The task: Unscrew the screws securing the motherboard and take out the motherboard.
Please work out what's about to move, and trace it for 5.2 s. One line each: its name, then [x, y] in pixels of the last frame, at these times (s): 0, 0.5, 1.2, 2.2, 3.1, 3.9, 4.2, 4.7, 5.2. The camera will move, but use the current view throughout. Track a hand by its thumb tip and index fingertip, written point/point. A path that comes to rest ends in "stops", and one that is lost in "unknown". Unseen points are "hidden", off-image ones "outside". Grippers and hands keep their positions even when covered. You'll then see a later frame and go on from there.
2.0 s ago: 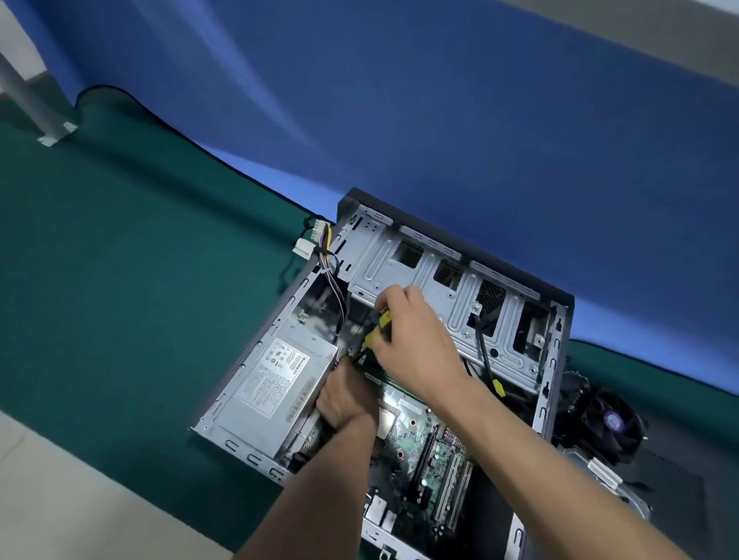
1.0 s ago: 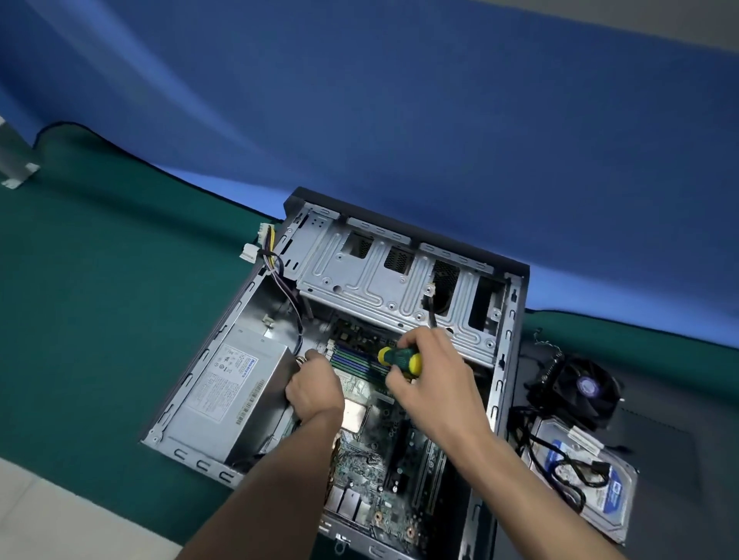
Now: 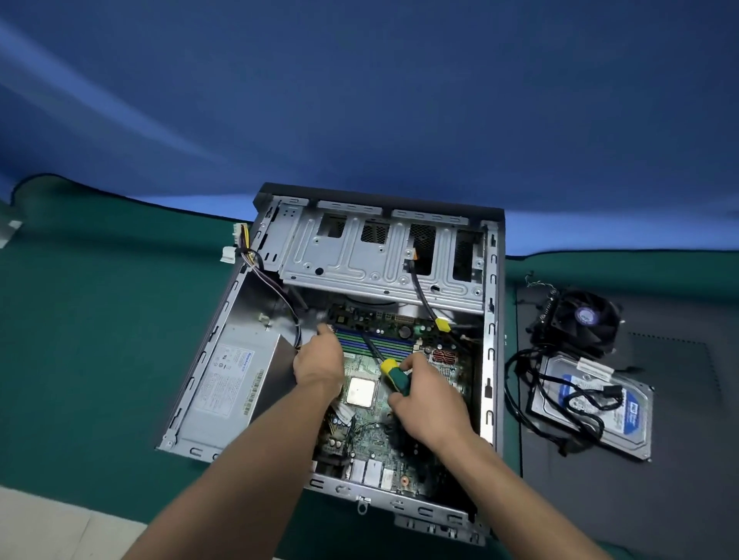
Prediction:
green and yellow screwdriver: [393, 371] [397, 379] [431, 355] [562, 373] [537, 355] [389, 321] [338, 353] [285, 414] [280, 420]
left hand: [317, 355]/[318, 334] [318, 354]/[325, 349] [375, 353]/[376, 350] [511, 325]/[507, 334] [530, 329]/[524, 293] [335, 306]/[343, 300] [272, 316]/[275, 326] [290, 320]/[286, 340] [283, 313]/[285, 335]
right hand: [387, 387]/[398, 361] [395, 391]/[409, 377] [390, 348]/[386, 368] [533, 370]/[536, 386] [515, 357]/[528, 374] [400, 307]/[431, 308] [345, 339]/[362, 336] [291, 400]/[299, 398] [279, 398]/[297, 398]

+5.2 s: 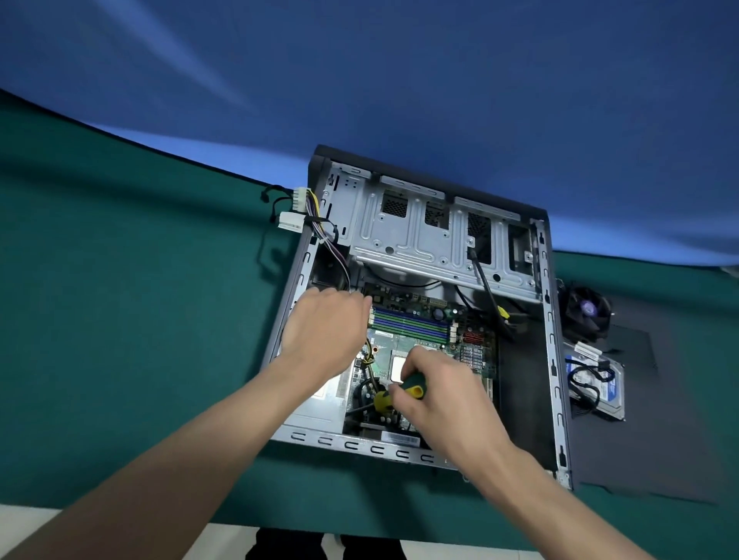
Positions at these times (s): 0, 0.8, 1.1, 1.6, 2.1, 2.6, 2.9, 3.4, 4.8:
green and yellow screwdriver: [388, 400] [377, 401] [386, 394] [373, 398] [379, 385] [377, 381] [373, 385] [377, 383] [382, 390]
right hand: [385, 378]/[404, 378] [379, 398]/[381, 372] [367, 383]/[377, 364] [361, 364]/[367, 352] [357, 374]/[364, 336] [359, 369]/[361, 338] [362, 374]/[363, 338] [369, 369]/[374, 335] [384, 369]/[379, 353]

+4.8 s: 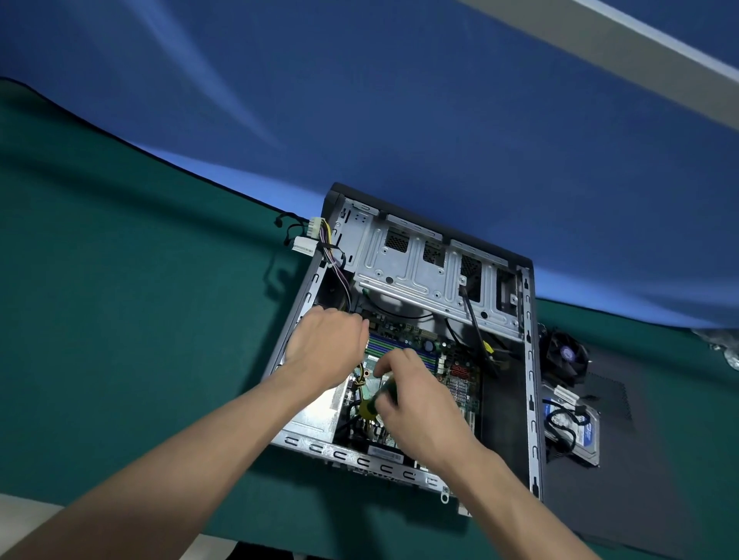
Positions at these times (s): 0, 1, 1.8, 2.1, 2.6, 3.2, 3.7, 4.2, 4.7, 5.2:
green and yellow screwdriver: [373, 404] [388, 405] [438, 395] [461, 386] [475, 386] [469, 383] [446, 397] [439, 388] [591, 413] [569, 424]
left hand: [365, 313]/[351, 332] [363, 312]/[350, 336] [370, 323]/[366, 323] [395, 339]/[398, 335] [346, 397]/[344, 393] [347, 391]/[346, 389] [351, 388]/[346, 385] [397, 366]/[395, 390] [566, 395]/[560, 406] [575, 399]/[558, 403]
right hand: [376, 385]/[373, 370] [397, 395]/[396, 374] [456, 393]/[468, 377] [484, 384]/[495, 370] [483, 387]/[498, 375] [478, 383]/[490, 372] [461, 404]/[462, 376] [436, 395]/[444, 390] [570, 397]/[565, 407] [551, 413]/[555, 424]

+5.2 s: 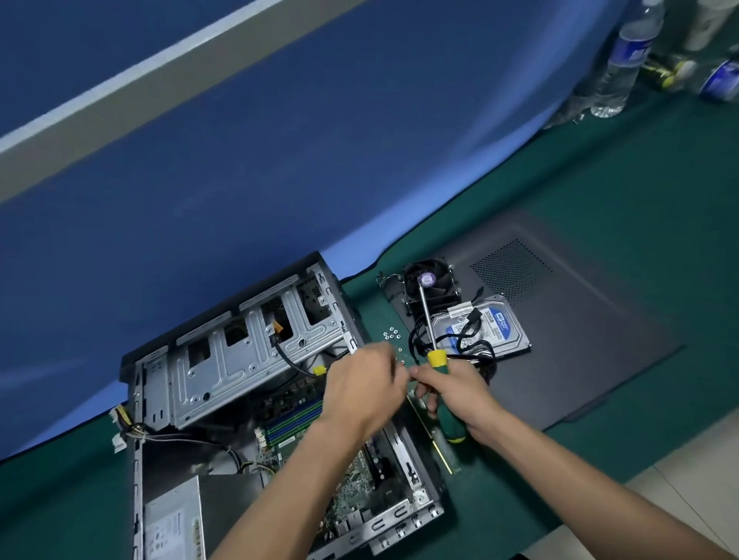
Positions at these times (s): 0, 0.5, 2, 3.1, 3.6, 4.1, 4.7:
green and yellow screwdriver: [438, 360] [417, 370] [417, 417] stops
green motherboard: [346, 476] [346, 476] [332, 447] [343, 448] [342, 447] [333, 433] [321, 428]
left hand: [398, 353]/[389, 370] [370, 343]/[369, 360] [268, 484]/[280, 470] [297, 459]/[276, 451] [299, 454]/[265, 447] [287, 442]/[261, 433] [294, 479]/[284, 492]
right hand: [410, 370]/[414, 382] [409, 374]/[413, 384] [356, 446]/[363, 438] [369, 440]/[368, 445] [372, 444]/[373, 447] [353, 420]/[354, 435] [307, 483]/[331, 492]

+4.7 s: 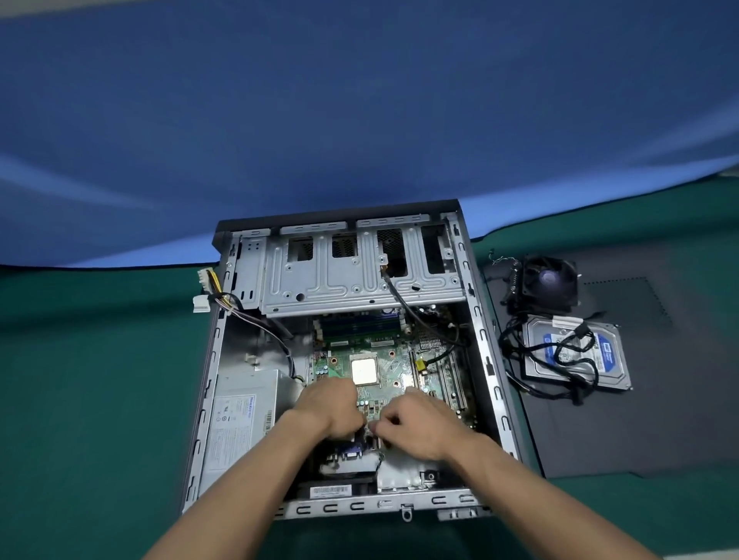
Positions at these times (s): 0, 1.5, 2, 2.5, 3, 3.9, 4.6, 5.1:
green motherboard: [387, 375] [370, 354] [350, 346] [346, 345] [343, 364] [654, 337] outside [674, 325]
left hand: [351, 412]/[342, 420] [321, 388]/[311, 398] [299, 354]/[289, 379] [232, 350]/[256, 377] [221, 341]/[294, 374] [663, 290]/[639, 304] outside/[713, 319] [552, 358]/[538, 369]
right hand: [371, 422]/[394, 441] [366, 384]/[391, 376] [365, 344]/[394, 360] [334, 291]/[389, 338] [399, 355]/[473, 367] outside outside [734, 417]/[696, 379]

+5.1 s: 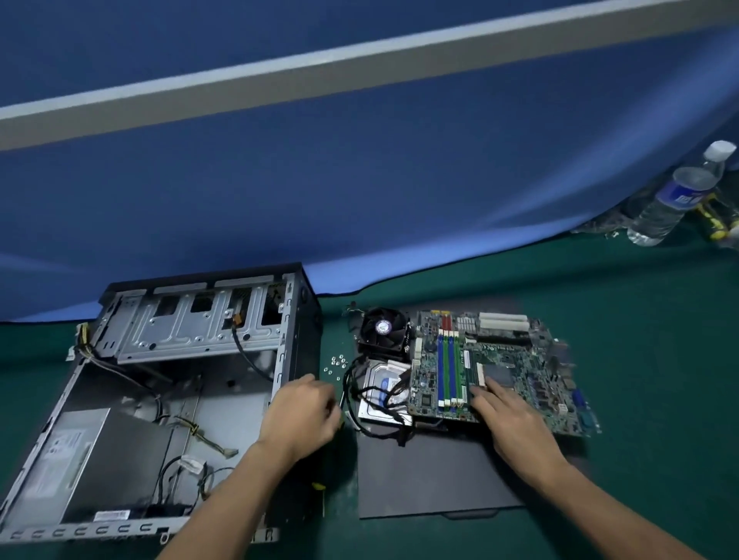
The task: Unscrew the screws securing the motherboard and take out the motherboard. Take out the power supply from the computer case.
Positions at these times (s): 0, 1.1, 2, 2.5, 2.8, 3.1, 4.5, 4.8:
green motherboard: [491, 369] [463, 359] stops
grey metal power supply: [75, 464] [75, 464] [75, 464] [75, 464] [73, 435] [83, 430] [136, 433] [101, 436]
left hand: [336, 399]/[329, 409] [131, 498]/[148, 490] [62, 521]/[58, 453] [62, 495]/[74, 437] [41, 465]/[63, 436] [27, 448]/[42, 416] [42, 470]/[53, 420] [44, 464]/[49, 416]
right hand: [518, 457]/[483, 419] [160, 502]/[163, 481] [98, 520]/[149, 486] [111, 486]/[158, 491] [77, 437]/[128, 427] [78, 412]/[141, 399] [120, 446]/[187, 429] [70, 450]/[157, 399]

